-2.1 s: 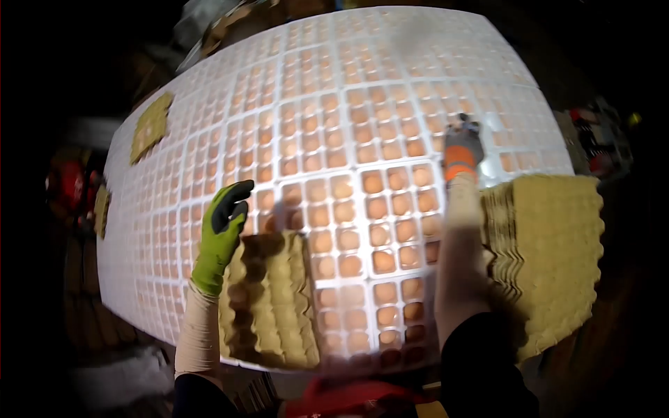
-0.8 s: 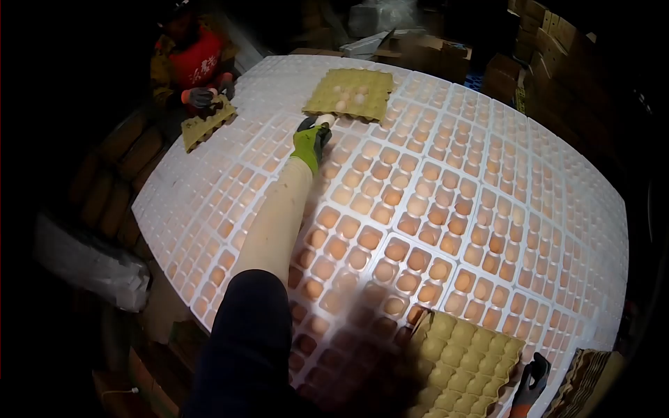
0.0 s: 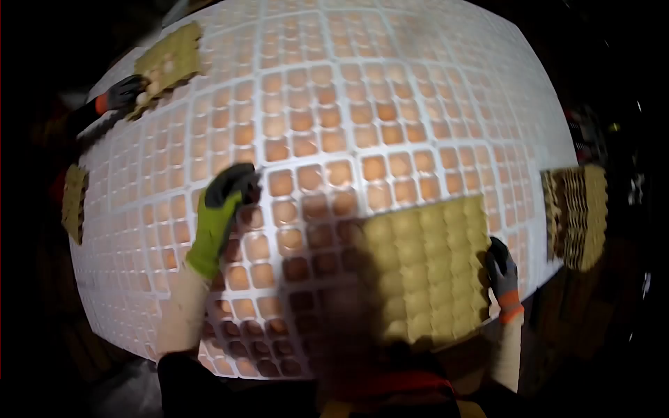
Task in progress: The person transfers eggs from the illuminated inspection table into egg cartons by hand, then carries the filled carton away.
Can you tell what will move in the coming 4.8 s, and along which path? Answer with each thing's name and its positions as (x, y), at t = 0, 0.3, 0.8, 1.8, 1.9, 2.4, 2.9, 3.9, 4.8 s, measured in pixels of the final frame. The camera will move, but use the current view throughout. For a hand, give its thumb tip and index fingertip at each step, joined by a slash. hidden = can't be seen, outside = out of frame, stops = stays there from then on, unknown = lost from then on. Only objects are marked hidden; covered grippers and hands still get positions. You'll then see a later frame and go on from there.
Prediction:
empty cardboard egg tray: (426, 272) (421, 274) (489, 264) (585, 208) (586, 208) (536, 118) (497, 109) stops
stack of empty cardboard egg trays: (575, 216) (575, 216) (575, 216) (583, 209) (584, 208) (528, 119) (489, 112) stops
cardboard egg tray: hidden hidden hidden hidden hidden (572, 209) (572, 209) (570, 206) (562, 246)
left hand: (240, 188)/(241, 165) (384, 329)/(370, 305) (456, 340)/(451, 323) (595, 240)/(578, 215) (598, 241)/(580, 218) (507, 148)/(491, 126) (486, 168)/(466, 151) (573, 213)/(565, 212) (572, 267)/(565, 258)
right hand: (490, 257)/(493, 240) (481, 279)/(491, 258) (550, 287)/(565, 262) (597, 216)/(595, 204) (597, 215)/(595, 204) (578, 144)/(564, 131) (568, 136)/(554, 129) (581, 204)/(574, 199) (571, 237)/(565, 227)

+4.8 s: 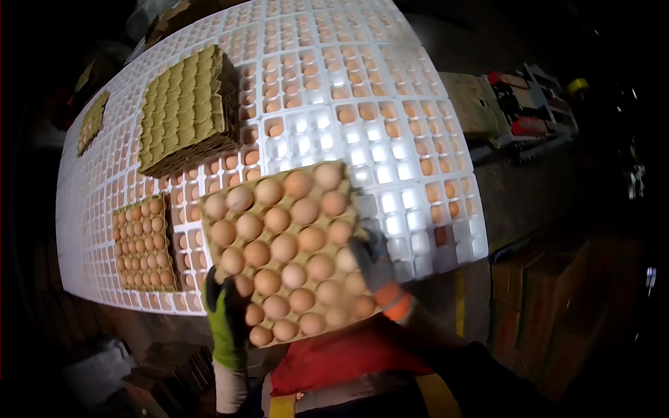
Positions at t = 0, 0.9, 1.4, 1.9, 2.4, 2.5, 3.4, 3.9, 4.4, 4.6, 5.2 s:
cardboard egg tray: (286, 254) (414, 186) stops
handful of brown eggs: hidden (401, 226) (390, 217) (386, 208) (322, 156) (304, 136) (269, 134) (302, 138) hidden hidden hidden
handful of brown eggs: hidden (446, 236) (422, 220) (443, 191) (387, 150) (365, 117) (308, 116) (320, 119) (320, 119) hidden hidden
handful of brown eggs: hidden hidden hidden hidden hidden hidden hidden (377, 149) (386, 151) (383, 134) (388, 130)
handful of brown eggs: hidden hidden hidden hidden hidden hidden hidden hidden (447, 159) (412, 162) (409, 149)
left hand: (235, 284)/(226, 266) (406, 261)/(413, 241) (404, 242)/(404, 228) (389, 216)/(388, 192) (329, 162)/(312, 145) (306, 142)/(291, 128) (276, 141)/(270, 123) (324, 147)/(324, 129) (379, 161)/(379, 141) (376, 145)/(375, 127) (392, 137)/(392, 119)
right hand: (371, 246)/(365, 229) (444, 242)/(444, 222) (429, 239)/(423, 215) (438, 207)/(430, 186) (389, 160)/(384, 136) (365, 127)/(364, 105) (302, 110)/(300, 104) (407, 151)/(404, 138) (435, 175)/(430, 151) (412, 181)/(414, 163) (415, 167)/(411, 143)

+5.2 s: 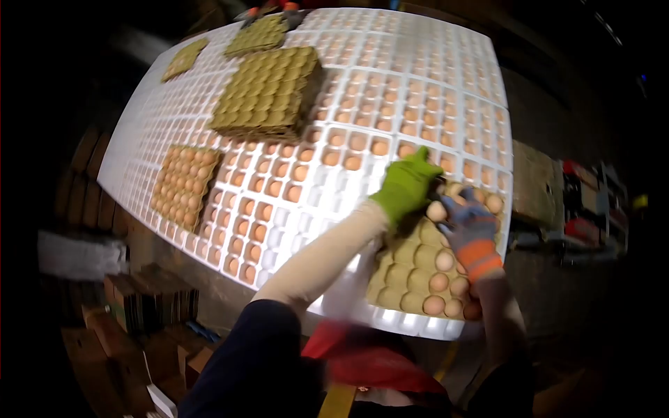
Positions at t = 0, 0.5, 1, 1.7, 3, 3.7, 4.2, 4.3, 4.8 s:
handful of brown eggs: (429, 183) (306, 172) (306, 189) hidden hidden hidden hidden hidden hidden
handful of brown eggs: (443, 209) (349, 177) (360, 176) hidden hidden hidden hidden hidden hidden
handful of brown eggs: hidden hidden hidden (443, 281) (449, 266) (418, 244) (278, 220) (273, 221) hidden
handful of brown eggs: hidden hidden hidden (455, 309) (496, 299) (462, 290) (350, 215) (358, 217) (309, 254)
left hand: (432, 190)/(438, 174) (327, 180)/(322, 165) (318, 199)/(319, 182) (436, 299)/(454, 284) (441, 271)/(448, 253) (413, 255)/(408, 230) (288, 224)/(285, 210) (281, 226)/(279, 212) (305, 250)/(304, 229)
right hand: (442, 228)/(447, 204) (353, 190)/(360, 169) (357, 175)/(360, 162) (444, 323)/(456, 304) (483, 310)/(489, 287) (457, 306)/(462, 283) (341, 221)/(349, 204) (349, 215)/(358, 203) (318, 250)/(316, 242)

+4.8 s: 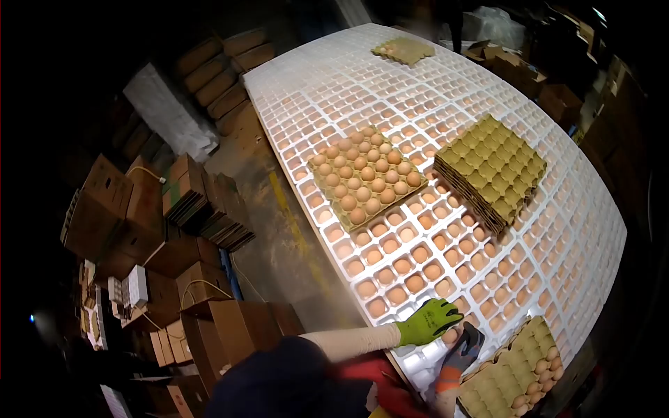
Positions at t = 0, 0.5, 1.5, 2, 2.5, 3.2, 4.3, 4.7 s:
handful of brown eggs: hidden hidden (546, 385) (553, 384) (460, 333) (392, 314) hidden hidden
handful of brown eggs: hidden hidden outside (525, 415) (478, 414) (423, 353) hidden hidden
handful of brown eggs: hidden hidden hidden hidden hidden hidden (553, 402) (568, 382)
left hand: (450, 330)/(464, 315) (497, 398)/(513, 384) (530, 404)/(545, 392) (558, 383)/(562, 371) (460, 341)/(469, 325) (399, 329)/(406, 310) (557, 370)/(562, 362) (564, 374)/(569, 357)
right hand: (463, 338)/(464, 331) outside outside outside/(533, 409) (468, 417)/(488, 402) (415, 344)/(422, 334) (547, 402)/(561, 391) (563, 387)/(577, 374)

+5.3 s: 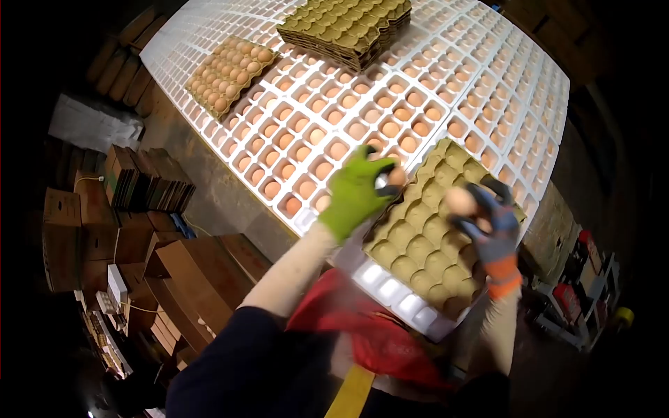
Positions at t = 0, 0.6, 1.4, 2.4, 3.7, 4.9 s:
cardboard egg tray: (439, 225) (439, 225) (439, 225) outside (345, 12) (345, 12)
cardboard tray of brown eggs: hidden hidden hidden (477, 204) (383, 178) (324, 136)
handful of brown eggs: (391, 176) (305, 215) (305, 220) hidden hidden hidden
handful of brown eggs: (467, 209) (341, 211) (338, 217) hidden hidden hidden
left hand: (403, 191)/(399, 172) (310, 230)/(313, 207) (353, 259)/(356, 233) outside (324, 170)/(323, 144) (323, 172)/(330, 150)
right hand: (464, 219)/(474, 191) (331, 221)/(334, 200) (495, 290)/(503, 282) (356, 11)/(389, 19) (438, 216)/(445, 204) (363, 181)/(377, 166)

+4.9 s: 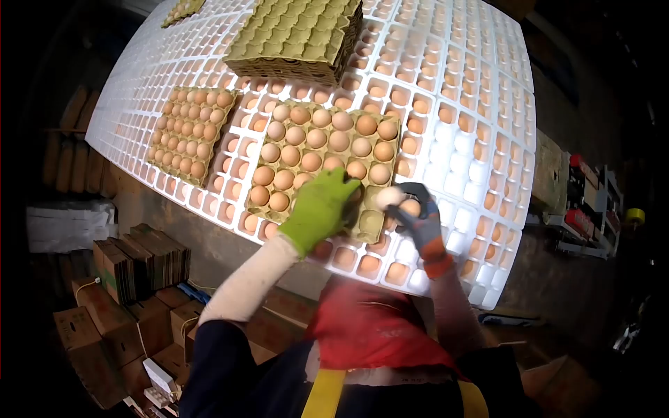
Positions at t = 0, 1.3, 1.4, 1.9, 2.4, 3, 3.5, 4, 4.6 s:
handful of brown eggs: (345, 193) (449, 153) (447, 153) hidden hidden hidden hidden hidden hidden
handful of brown eggs: (399, 202) (487, 167) (479, 170) hidden hidden hidden hidden hidden hidden
handful of brown eggs: hidden hidden hidden hidden (317, 132) (327, 112) (339, 124) (438, 182) hidden
handful of brown eggs: hidden hidden hidden (390, 129) (390, 127) (367, 121) (479, 193) (475, 221) hidden
left hand: (353, 212)/(353, 187) (452, 157)/(458, 145) (451, 162)/(459, 148) (427, 185)/(432, 168) (344, 135)/(343, 114) (326, 121)/(327, 105) (341, 140)/(351, 126) (440, 188)/(450, 179) (432, 246)/(444, 229)
right hand: (393, 205)/(400, 184) (482, 160)/(485, 150) (478, 166)/(480, 157) (433, 154)/(436, 139) (395, 139)/(400, 113) (370, 135)/(377, 115) (477, 199)/(491, 185) (466, 217)/(471, 202) (460, 208)/(461, 197)

